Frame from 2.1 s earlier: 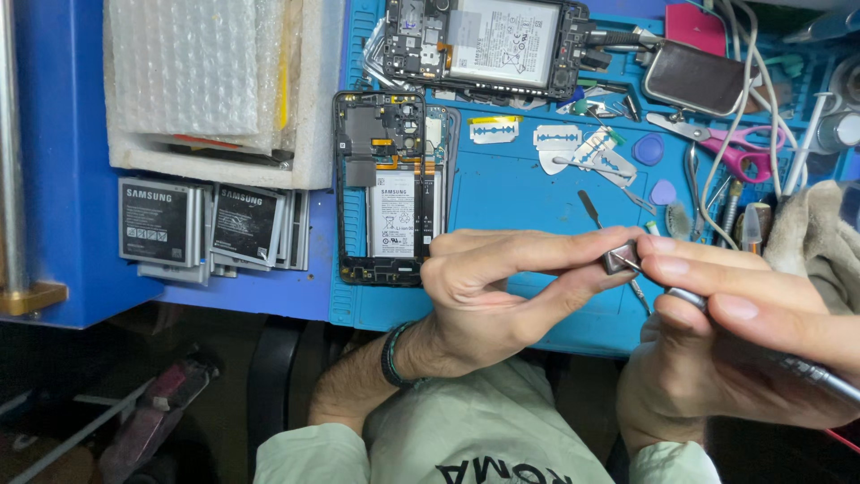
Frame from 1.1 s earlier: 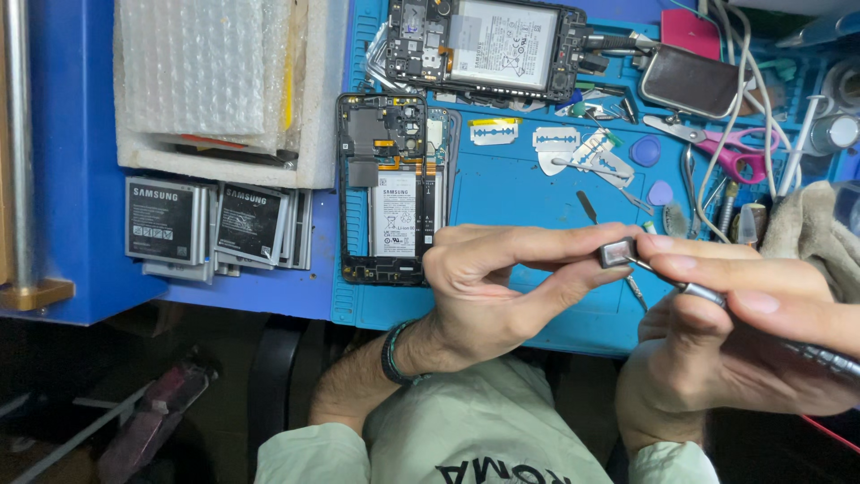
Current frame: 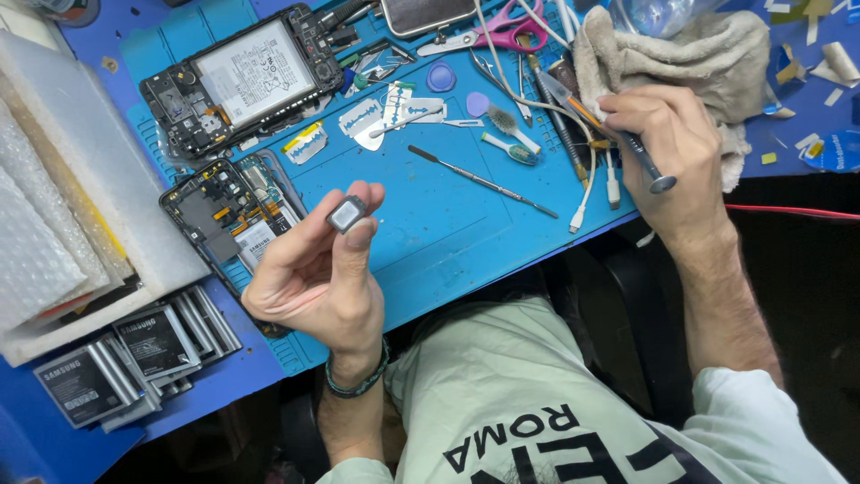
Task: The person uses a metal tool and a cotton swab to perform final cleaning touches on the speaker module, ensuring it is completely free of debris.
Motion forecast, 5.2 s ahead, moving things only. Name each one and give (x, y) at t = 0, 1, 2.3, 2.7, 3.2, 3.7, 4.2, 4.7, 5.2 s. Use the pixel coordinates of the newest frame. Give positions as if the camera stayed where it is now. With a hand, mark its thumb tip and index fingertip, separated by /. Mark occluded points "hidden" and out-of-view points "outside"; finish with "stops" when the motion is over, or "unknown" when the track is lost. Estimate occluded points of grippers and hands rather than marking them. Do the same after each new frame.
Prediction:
gray metal precision screwdriver: (637, 148) (492, 204) (456, 209) (450, 209) (461, 208) stops
right hand: (604, 113)/(613, 117) (414, 201)/(480, 176) (398, 210)/(458, 193) (399, 210)/(459, 190) (400, 211)/(454, 189) (400, 207)/(446, 185) stops

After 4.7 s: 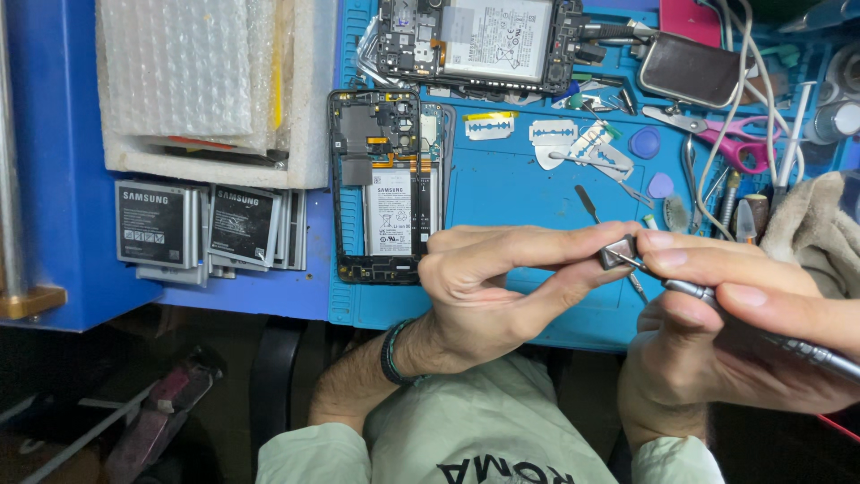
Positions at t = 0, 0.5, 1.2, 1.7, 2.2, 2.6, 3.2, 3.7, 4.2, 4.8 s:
small rectangular speaker module: (615, 253) (616, 253) (615, 252) (615, 251) (617, 250) (621, 251) (617, 252) (646, 265) (667, 286) (644, 279)
gray metal precision screwdriver: (752, 324) (754, 324) (753, 322) (758, 321) (765, 313) (810, 269) outside (826, 309) (853, 338) (766, 383)
left hand: (615, 262)/(613, 233) (612, 260)/(613, 235) (613, 261)/(610, 236) (613, 261)/(614, 233) (611, 262)/(614, 233) (619, 265)/(620, 234) (629, 267)/(622, 231) (649, 283)/(657, 250) (659, 309)/(673, 268) (631, 272)/(657, 252)
right hand: (690, 292)/(712, 278) (695, 292)/(709, 280) (694, 295)/(721, 286) (698, 292)/(735, 287) (711, 298)/(759, 284) (795, 273)/(777, 245) (854, 287)/outside (806, 282)/(821, 282) (821, 311)/(772, 270) (629, 287)/(675, 289)

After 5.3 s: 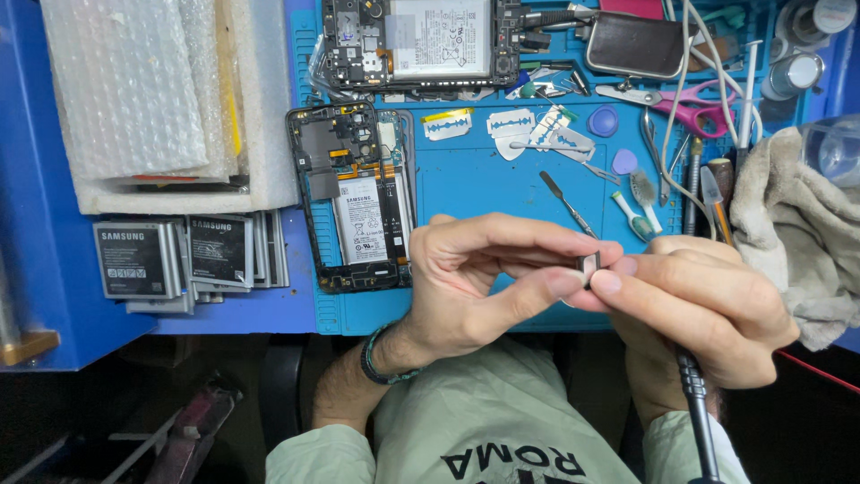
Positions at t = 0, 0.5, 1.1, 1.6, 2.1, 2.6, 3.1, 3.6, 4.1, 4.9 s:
small rectangular speaker module: (590, 268) (589, 265) (541, 241) (551, 224) (556, 213) (555, 217) stops
gray metal precision screwdriver: (684, 360) (685, 357) (733, 286) (720, 247) (705, 258) (687, 263) (686, 267) stops
left hand: (579, 282)/(594, 246) (593, 301)/(591, 242) (548, 269)/(534, 225) (558, 255)/(541, 214) (565, 246)/(541, 209) (563, 248)/(548, 206) (564, 250)/(544, 205) stops
right hand: (587, 282)/(608, 279) (612, 293)/(637, 294) (810, 319)/(778, 216) (676, 229)/(730, 231) (637, 223)/(635, 208) (627, 214)/(631, 231) (625, 217)/(628, 241) (622, 219)/(633, 247) (617, 215)/(624, 238) (615, 216)/(634, 247)

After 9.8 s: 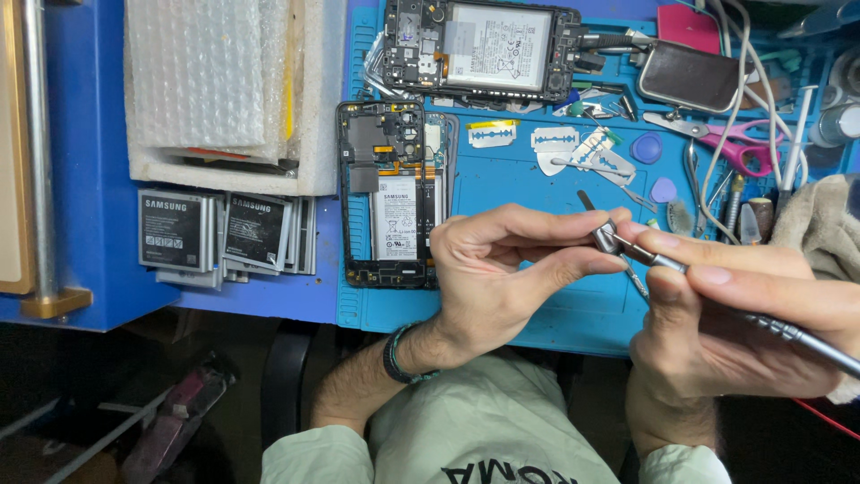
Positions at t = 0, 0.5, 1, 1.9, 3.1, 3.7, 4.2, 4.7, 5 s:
small rectangular speaker module: (606, 238) (607, 240) (607, 250) (627, 271) (614, 238) (608, 236) stops
gray metal precision screwdriver: (732, 302) (766, 292) (812, 267) (814, 320) (758, 294) (741, 304) (737, 302) (742, 301) (736, 303)
left hand: (612, 267)/(595, 224) (612, 272)/(602, 225) (614, 275)/(609, 228) (634, 290)/(629, 246) (608, 257)/(613, 220) (601, 254)/(607, 219) (600, 253)/(607, 226) (600, 254)/(606, 226) (598, 252)/(599, 221)
right hand: (666, 243)/(687, 275) (714, 262)/(737, 264) (796, 260)/(791, 241) (804, 295)/(814, 295) (703, 257)/(736, 266) (688, 252)/(690, 273) (684, 245)/(689, 271) (690, 248)/(682, 252) (680, 242)/(690, 273)

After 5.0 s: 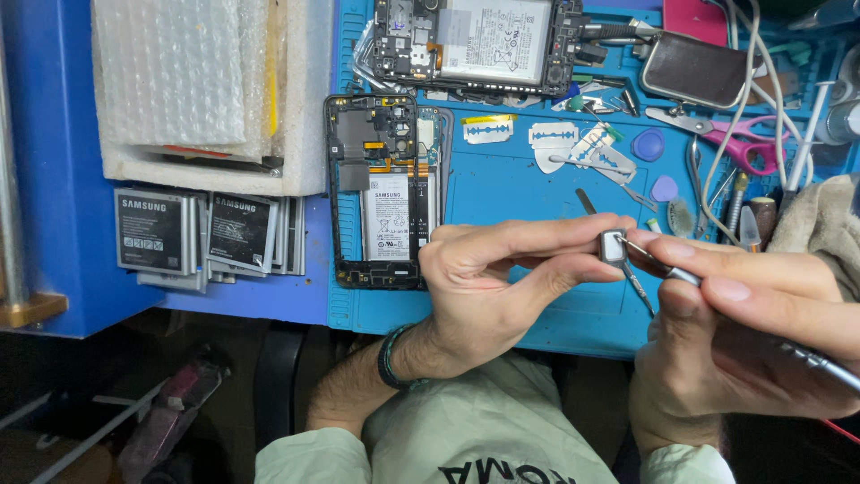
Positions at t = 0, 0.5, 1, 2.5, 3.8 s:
gray metal precision screwdriver: (748, 323) (742, 322) (741, 319) (745, 317) outside
left hand: (602, 266)/(604, 232) (609, 271)/(606, 233) (610, 272)/(607, 233) (608, 272)/(609, 234) (620, 271)/(619, 225)
right hand: (690, 255)/(699, 287) (677, 257)/(684, 290) (672, 256)/(690, 285) (674, 255)/(693, 284) outside

